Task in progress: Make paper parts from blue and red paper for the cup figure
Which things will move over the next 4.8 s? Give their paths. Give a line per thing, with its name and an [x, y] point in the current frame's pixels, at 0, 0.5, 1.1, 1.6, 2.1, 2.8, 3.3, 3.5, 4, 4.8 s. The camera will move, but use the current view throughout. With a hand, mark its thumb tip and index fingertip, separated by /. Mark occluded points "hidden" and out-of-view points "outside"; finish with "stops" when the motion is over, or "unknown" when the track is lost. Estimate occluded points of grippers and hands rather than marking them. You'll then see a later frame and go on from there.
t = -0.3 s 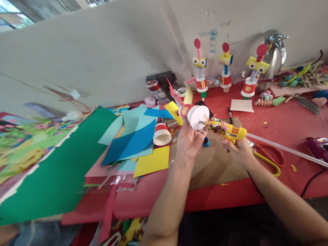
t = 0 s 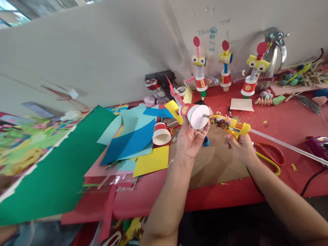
red paper cup figure with yellow head: [190, 113] [188, 112] [190, 112] [192, 113] [192, 113] [192, 113] [192, 113] [191, 113] [190, 113] [178, 119]
yellow hot glue gun: [235, 127] [233, 129] [233, 128] [236, 128] [237, 127] [231, 129] [233, 127] [235, 125] [236, 125] [254, 126]
left hand: [181, 115]/[192, 109] [181, 113]/[192, 108] [184, 113]/[194, 109] [186, 115]/[195, 110] [186, 114]/[195, 109] [187, 113]/[194, 109] [185, 113]/[195, 110] [185, 114]/[194, 111] [185, 114]/[194, 110] [174, 120]/[177, 116]

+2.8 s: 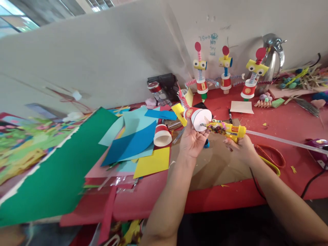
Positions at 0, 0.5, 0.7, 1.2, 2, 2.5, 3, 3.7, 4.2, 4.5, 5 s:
red paper cup figure with yellow head: [193, 115] [193, 115] [192, 115] [191, 115] [179, 121] [176, 122] [185, 123] [188, 125] [183, 123] [181, 124] [186, 120]
yellow hot glue gun: [231, 131] [233, 129] [235, 127] [236, 127] [254, 128] [261, 129] [261, 129] [261, 129] [261, 129] [261, 129] [268, 126]
blue paper tube: [207, 144] [207, 144] [207, 144] [207, 144] [207, 144] [206, 140] [203, 131] [203, 131] [212, 128] [212, 142] [213, 143]
left hand: [188, 115]/[195, 111] [186, 116]/[196, 113] [186, 116]/[195, 113] [186, 116]/[194, 112] [175, 122]/[179, 118] [169, 123]/[179, 118] [179, 123]/[188, 122] [183, 123]/[193, 122] [177, 123]/[187, 120] [175, 123]/[185, 121] [177, 119]/[189, 118]

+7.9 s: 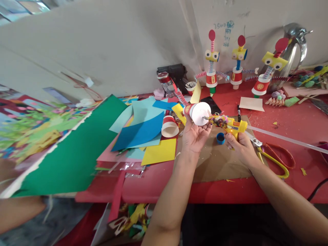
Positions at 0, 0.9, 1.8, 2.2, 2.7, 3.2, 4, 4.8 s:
red paper cup figure with yellow head: [192, 112] [195, 113] [194, 113] [194, 112] [194, 112] [190, 111] [193, 113] [204, 115]
yellow hot glue gun: [234, 126] [237, 125] [240, 122] [238, 125] [237, 126] [281, 117] [282, 124] [282, 124]
blue paper tube: [220, 138] [220, 138] [220, 138] [220, 138] [220, 138] [220, 138] [223, 125] [223, 123]
left hand: [187, 110]/[194, 106] [192, 111]/[197, 108] [187, 111]/[197, 108] [191, 110]/[195, 107] [192, 112]/[197, 108] [186, 111]/[194, 107] [190, 111]/[198, 108] [204, 116]/[209, 114]
right hand: [226, 133]/[227, 143] [228, 132]/[229, 142] [231, 129]/[231, 137] [230, 131]/[233, 142] [225, 132]/[230, 143] [268, 121]/[275, 124] [221, 130]/[218, 123] [222, 127]/[221, 121]

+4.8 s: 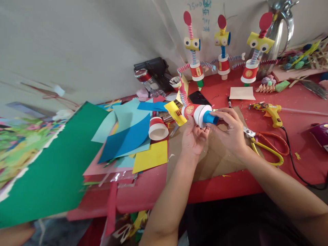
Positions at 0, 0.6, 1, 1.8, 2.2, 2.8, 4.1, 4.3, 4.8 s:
left hand: [190, 112]/[196, 110] [189, 112]/[200, 110] [186, 112]/[197, 108] [192, 112]/[203, 110] [190, 113]/[204, 110] [189, 118]/[202, 109] [189, 115]/[200, 108] stops
right hand: [210, 123]/[208, 116] [207, 124]/[205, 109] [209, 125]/[207, 111] [210, 123]/[208, 114] [208, 124]/[207, 111] [207, 125]/[206, 115] [208, 126]/[206, 114] [206, 128]/[211, 107] [210, 127]/[209, 114]

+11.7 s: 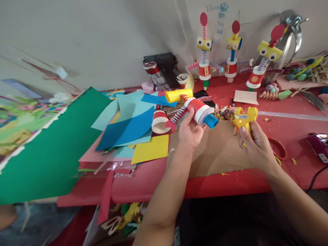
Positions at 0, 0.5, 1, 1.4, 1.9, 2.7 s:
yellow hot glue gun: [242, 118] [233, 119] [231, 130] [230, 132] [226, 137] [271, 113]
blue paper tube: [211, 121] [209, 120] [209, 110] [207, 109] [203, 107] [206, 111]
left hand: [193, 107]/[194, 107] [191, 107]/[194, 108] [187, 106]/[195, 104] [188, 106]/[196, 105] [188, 106]/[195, 104] [186, 109]/[194, 104]
right hand: [238, 129]/[240, 134] [230, 132]/[231, 134] [225, 144]/[225, 138] [224, 147]/[223, 139] [221, 149]/[220, 135] [267, 111]/[271, 122]

